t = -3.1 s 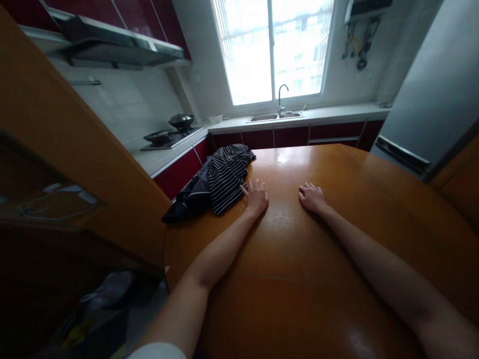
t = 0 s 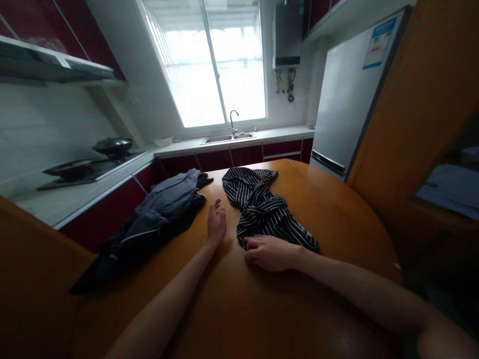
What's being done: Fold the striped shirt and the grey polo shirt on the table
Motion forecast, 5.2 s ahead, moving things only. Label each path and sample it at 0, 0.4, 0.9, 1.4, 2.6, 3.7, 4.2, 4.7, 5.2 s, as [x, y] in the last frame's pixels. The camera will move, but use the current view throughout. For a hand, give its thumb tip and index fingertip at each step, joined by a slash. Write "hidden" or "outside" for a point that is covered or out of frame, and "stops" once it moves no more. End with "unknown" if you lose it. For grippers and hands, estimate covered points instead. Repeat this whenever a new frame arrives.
black and white striped shirt: hidden [263, 209] [255, 215] [265, 211] [267, 206] [269, 243] [270, 237] [266, 238] [267, 247]
left hand: [222, 208]/[221, 199] [252, 232]/[261, 217] [218, 217]/[221, 215] [218, 216]/[222, 212] [227, 220]/[234, 218] [258, 223]/[262, 218] [226, 219]/[237, 215] [219, 220]/[221, 218] [233, 233]/[237, 236]

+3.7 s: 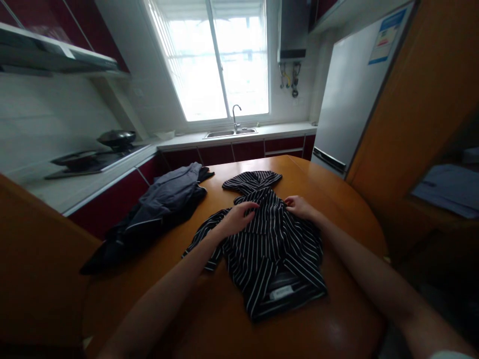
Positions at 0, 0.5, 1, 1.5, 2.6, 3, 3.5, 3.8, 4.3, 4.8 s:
black and white striped shirt: [266, 234] [267, 229] [264, 231] [263, 238] [268, 212] [271, 203] [267, 205] stops
left hand: [255, 215]/[260, 211] [226, 211]/[236, 208] [218, 212]/[220, 210] [232, 225]/[235, 228] [239, 175]/[235, 166] [234, 234]/[240, 224] [225, 237]/[230, 231] [227, 238]/[230, 231] stops
right hand: [287, 209]/[283, 205] [301, 202]/[300, 200] unknown

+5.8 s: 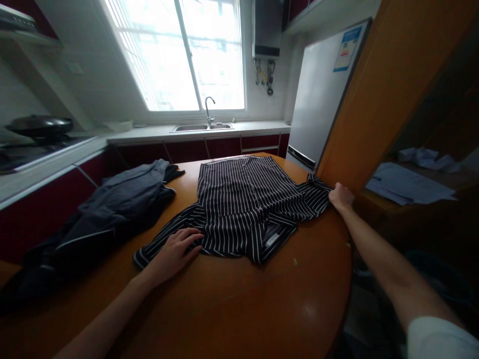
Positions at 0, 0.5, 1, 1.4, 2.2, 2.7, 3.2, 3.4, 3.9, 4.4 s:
black and white striped shirt: [241, 203] [245, 204] [249, 215] [251, 214] [248, 217] stops
left hand: [203, 246]/[206, 236] [252, 259]/[263, 247] [244, 286]/[258, 273] [211, 250]/[215, 234] [223, 218]/[226, 210] [216, 204]/[216, 198] [219, 253]/[226, 236] [220, 252]/[228, 235] [221, 190]/[217, 185] [233, 178]/[231, 174]
right hand: [334, 191]/[333, 188] [296, 228]/[287, 226] [300, 258]/[299, 262] [279, 236]/[272, 222] [270, 229]/[264, 217] [280, 210]/[280, 201] [287, 242]/[278, 227] [286, 240]/[277, 227] [247, 193]/[248, 187] [239, 174]/[242, 170]

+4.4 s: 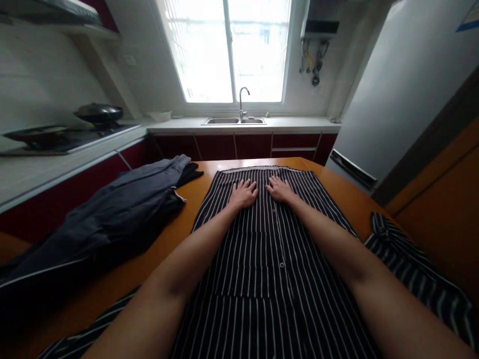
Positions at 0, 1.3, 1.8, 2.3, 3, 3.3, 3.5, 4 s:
left hand: [258, 190]/[256, 183] [229, 179]/[224, 175] [263, 215]/[261, 204] [284, 263]/[284, 239] outside/[243, 349] outside outside outside
right hand: [267, 185]/[271, 179] [288, 183]/[292, 178] [278, 217]/[276, 205] [316, 237]/[315, 221] [292, 253]/[291, 235] [293, 254]/[292, 235] [294, 254]/[293, 236] outside

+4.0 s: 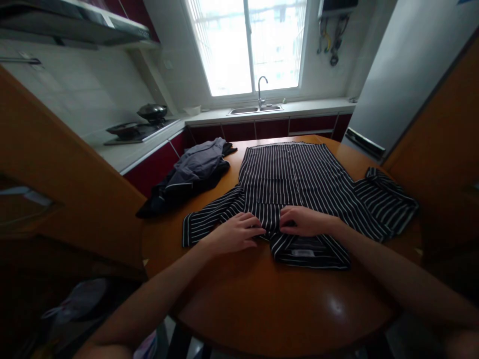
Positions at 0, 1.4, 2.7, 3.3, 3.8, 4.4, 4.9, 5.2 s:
left hand: [257, 244]/[266, 234] [228, 204]/[231, 195] [279, 179]/[275, 171] [278, 179]/[275, 172] [279, 178]/[276, 172] [279, 176]/[277, 171] [286, 220]/[289, 204] [281, 242]/[290, 225]
right hand: [283, 228]/[283, 230] [282, 236]/[269, 215] [294, 182]/[294, 174] [290, 174]/[290, 168] [314, 166]/[318, 163] [339, 212]/[337, 199] [335, 226]/[326, 211] [338, 230]/[329, 214]

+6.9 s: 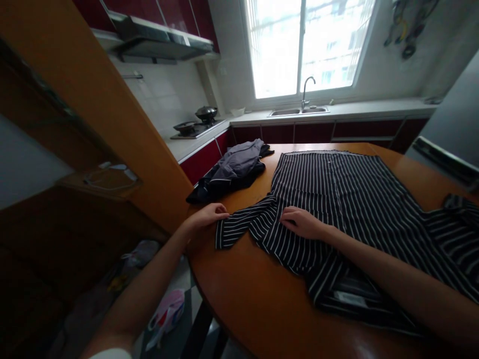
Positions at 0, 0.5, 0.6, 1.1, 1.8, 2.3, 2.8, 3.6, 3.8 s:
left hand: [231, 215]/[226, 215] [234, 221]/[229, 218] [235, 226]/[230, 221] [241, 188]/[241, 185] [274, 174]/[276, 172] [277, 192]/[274, 193] [277, 190]/[279, 188] [281, 196]/[282, 189] [277, 191]/[277, 191]
right hand: [283, 222]/[278, 225] [285, 220]/[282, 224] [285, 220]/[282, 224] [289, 209]/[284, 210] [310, 192]/[309, 187] [324, 177]/[324, 170] [323, 180]/[329, 166] [334, 197]/[333, 187] [329, 192]/[332, 184]

